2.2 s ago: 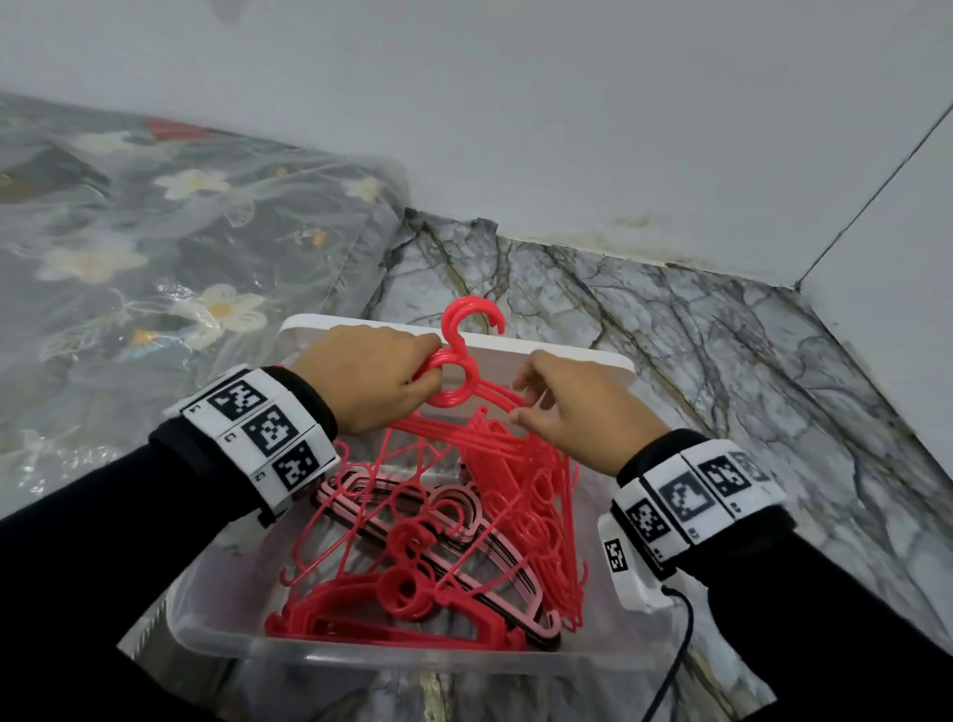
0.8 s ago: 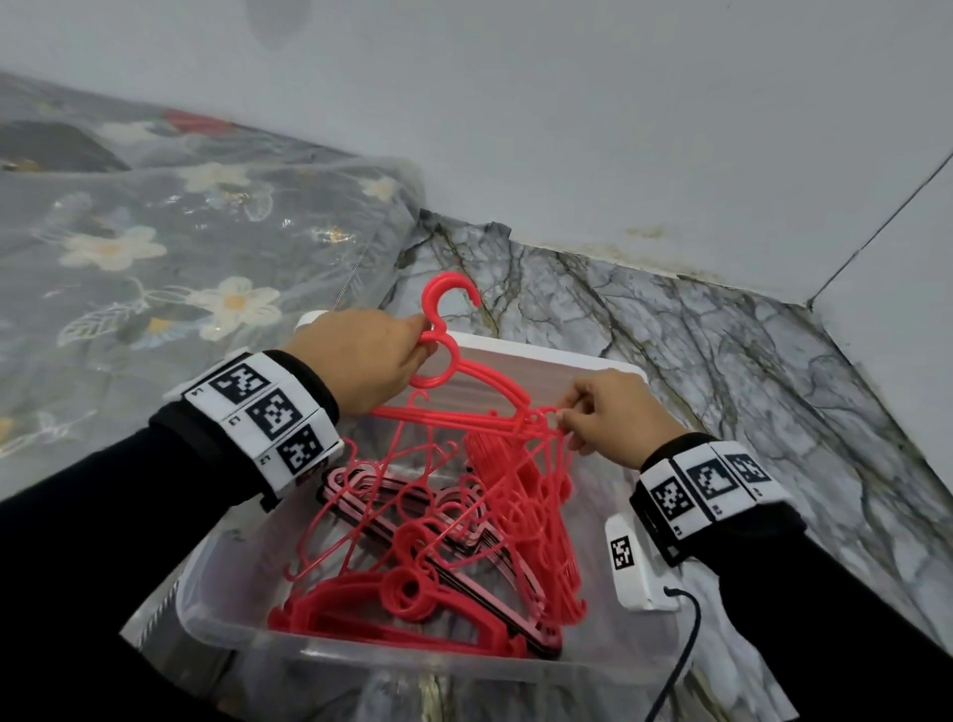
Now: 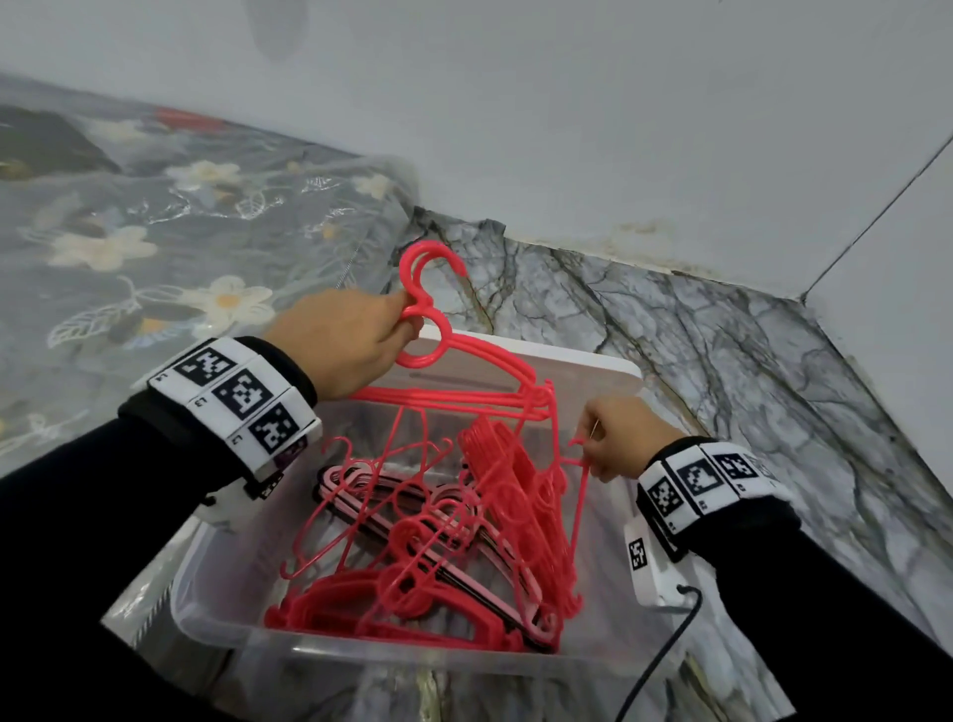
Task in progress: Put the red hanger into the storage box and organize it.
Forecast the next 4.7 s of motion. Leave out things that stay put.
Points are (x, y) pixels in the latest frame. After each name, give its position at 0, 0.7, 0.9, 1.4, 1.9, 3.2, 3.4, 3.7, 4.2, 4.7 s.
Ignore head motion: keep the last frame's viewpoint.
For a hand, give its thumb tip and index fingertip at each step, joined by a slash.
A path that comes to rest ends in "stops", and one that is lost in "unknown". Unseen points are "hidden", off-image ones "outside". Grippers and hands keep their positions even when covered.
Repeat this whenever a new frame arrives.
bunch of red hangers: (426, 360) (429, 354) (432, 355) (420, 328) (424, 327) (444, 373) (457, 370) (469, 363) (457, 368) (455, 348)
thin red hanger: (548, 514) (545, 492) (561, 491) (570, 514) (548, 439) (548, 416) (536, 387) (527, 347) hidden hidden
left hand: (421, 320)/(409, 318) (425, 314)/(402, 316) (430, 316)/(410, 313) (408, 287)/(400, 296) (446, 301)/(417, 312) (469, 334)/(439, 363) (463, 293)/(442, 377) (508, 326)/(486, 354) (464, 335)/(445, 347) (478, 335)/(441, 345)
right hand: (589, 444)/(587, 452) (557, 394)/(558, 392) (567, 386)/(557, 366) (591, 417)/(586, 408) (604, 341)/(593, 328) (611, 332)/(606, 315) (632, 328)/(641, 311) (626, 341)/(635, 328) (554, 419)/(556, 425) (462, 421)/(464, 429)

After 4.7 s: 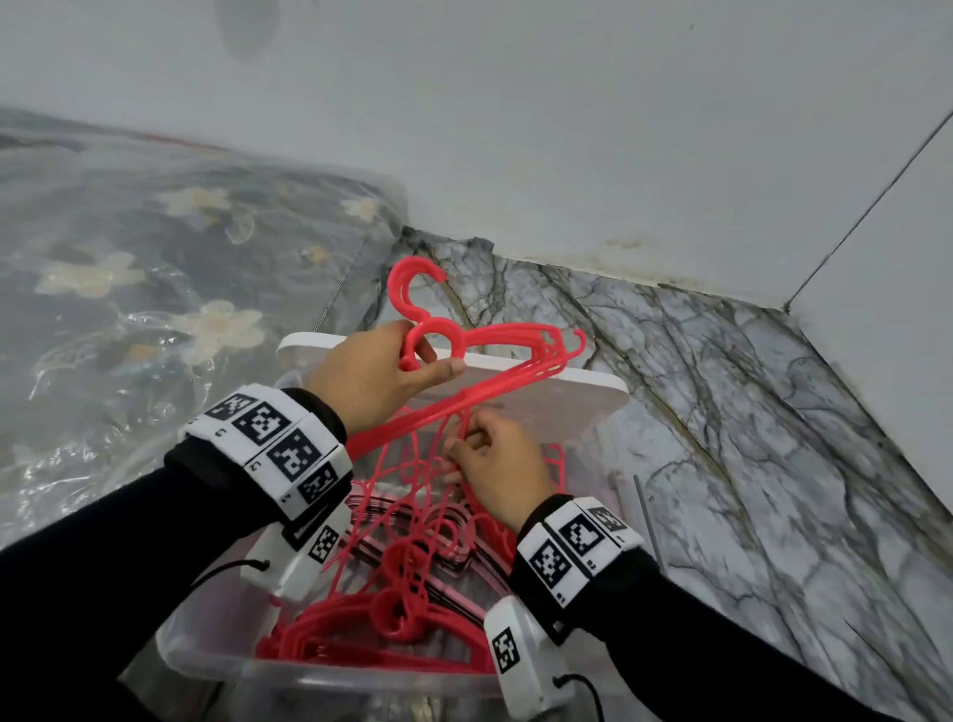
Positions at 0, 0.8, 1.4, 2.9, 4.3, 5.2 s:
bunch of red hangers: (441, 369) (421, 357) (447, 368) (431, 386) (428, 347) (441, 378)
thin red hanger: (429, 521) (501, 438) (496, 365) hidden hidden hidden
thin red hanger: hidden hidden hidden hidden (453, 494) (456, 374)
left hand: (463, 357)/(428, 367) (437, 327)/(401, 350) (479, 364)/(451, 355) (465, 382)/(426, 376) (453, 337)/(409, 354) (463, 367)/(428, 373)
right hand: (450, 441)/(452, 449) (560, 375)/(554, 367) (586, 363)/(597, 354) (541, 498)/(527, 494) (468, 449)/(463, 414) (465, 374)/(476, 351)

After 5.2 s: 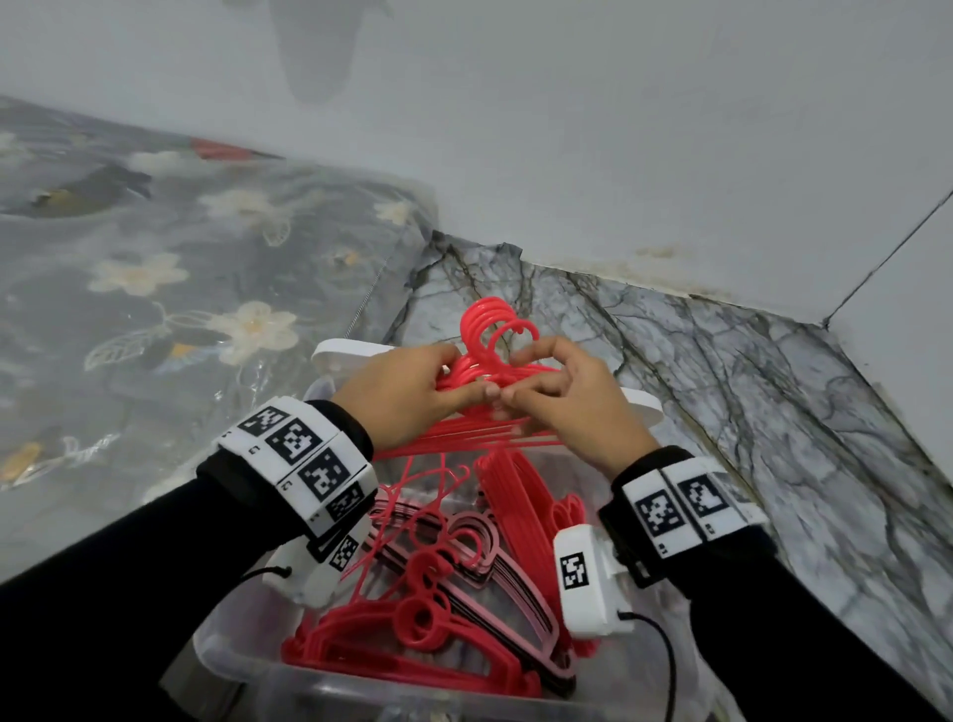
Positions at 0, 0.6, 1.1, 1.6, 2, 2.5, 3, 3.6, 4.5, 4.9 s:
bunch of red hangers: (476, 393) (463, 373) (465, 364) (458, 324) (471, 382) (487, 416) (490, 417) (438, 398) (450, 392) (443, 377)
thin red hanger: (405, 503) (405, 503) (399, 492) (418, 424) (470, 406) hidden hidden hidden hidden hidden
thin red hanger: (375, 543) (375, 543) (375, 543) (375, 543) (375, 543) (375, 543) (375, 543) (375, 543) (368, 520) (361, 522)
left hand: (500, 383)/(463, 387) (474, 362)/(438, 366) (478, 356)/(443, 354) (473, 329)/(429, 313) (494, 391)/(448, 370) (487, 419)/(463, 402) (503, 400)/(469, 411) (463, 381)/(433, 380) (476, 390)/(446, 378) (473, 377)/(440, 367)
right hand: (501, 390)/(513, 368) (475, 528)/(479, 519) (474, 481)/(460, 474) (517, 429)/(503, 430) (525, 394)/(514, 395) (548, 371)/(543, 336) (526, 410)/(508, 391) (546, 479)/(558, 442) (408, 498)/(402, 479) (411, 474)/(406, 471)

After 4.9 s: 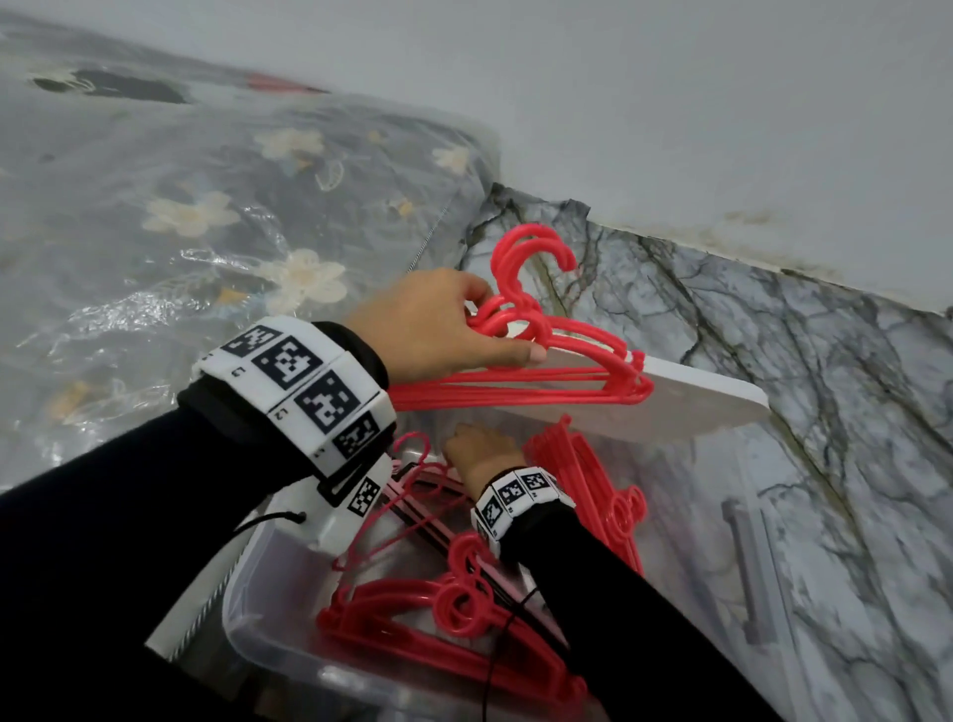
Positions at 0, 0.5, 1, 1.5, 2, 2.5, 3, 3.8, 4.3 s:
bunch of red hangers: (512, 348) (503, 295) (508, 284) (573, 329) (620, 374) (590, 420) (560, 440) (575, 488) (535, 482)
thin red hanger: (405, 503) (514, 508) (597, 565) (658, 368) hidden hidden hidden hidden hidden
left hand: (553, 352)/(507, 335) (542, 262)/(467, 297) (546, 244)/(498, 285) (611, 300)/(544, 348) (694, 443)/(620, 353) (658, 428)/(641, 447) (557, 446)/(545, 440) (531, 464)/(567, 378) (475, 457)/(485, 442)
right hand: (459, 448)/(453, 444) (565, 466)/(539, 454) (575, 462)/(569, 460) (575, 351)/(587, 357) (570, 375)/(573, 377) (583, 418)/(571, 408) (559, 446)/(538, 418) (577, 511)/(567, 476) (553, 519)/(555, 457)

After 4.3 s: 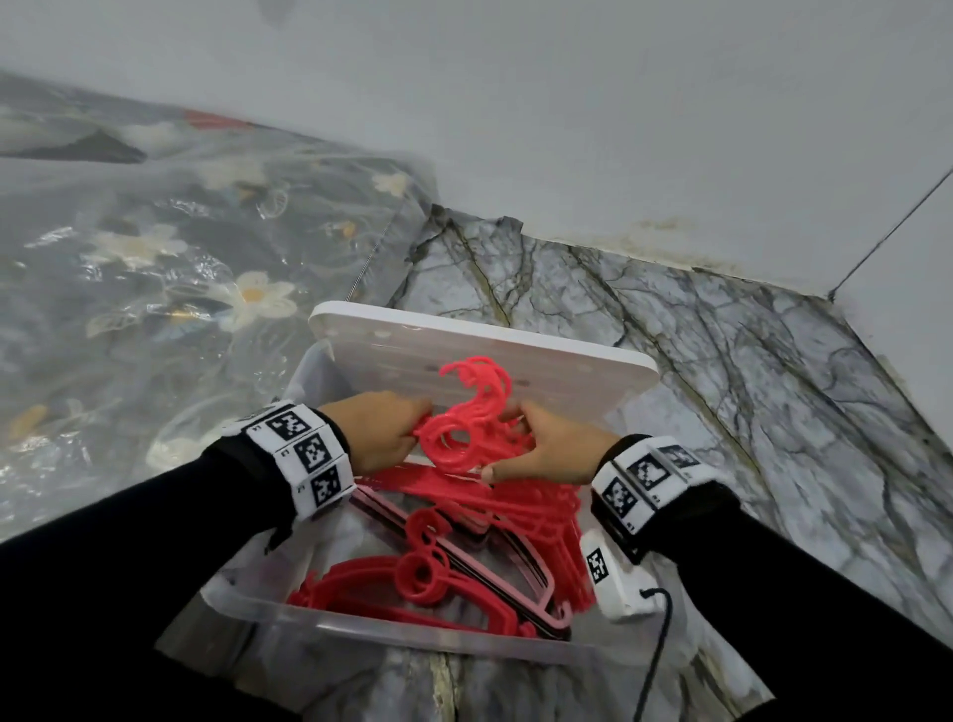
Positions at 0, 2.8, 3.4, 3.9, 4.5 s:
bunch of red hangers: (469, 447) (387, 482) (372, 473) stops
left hand: (417, 432)/(427, 420) (353, 494)/(356, 480) (441, 472)/(434, 448) (463, 424)/(440, 408) (493, 427)/(490, 431)
right hand: (482, 470)/(484, 424) (539, 472)/(536, 448) (557, 441)/(557, 440) (577, 480)/(580, 475) (528, 520)/(569, 458)

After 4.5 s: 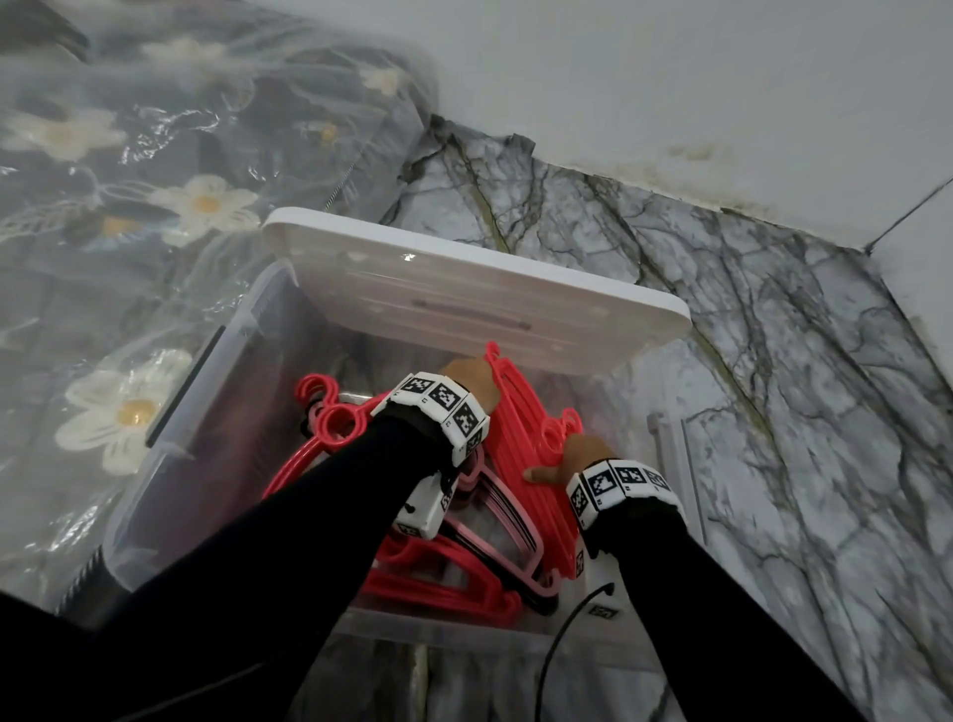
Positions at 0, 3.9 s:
bunch of red hangers: (343, 432) (375, 427)
left hand: (486, 375)/(483, 379) (371, 447)/(354, 384)
right hand: (520, 479)/(570, 413) (456, 518)/(453, 517)

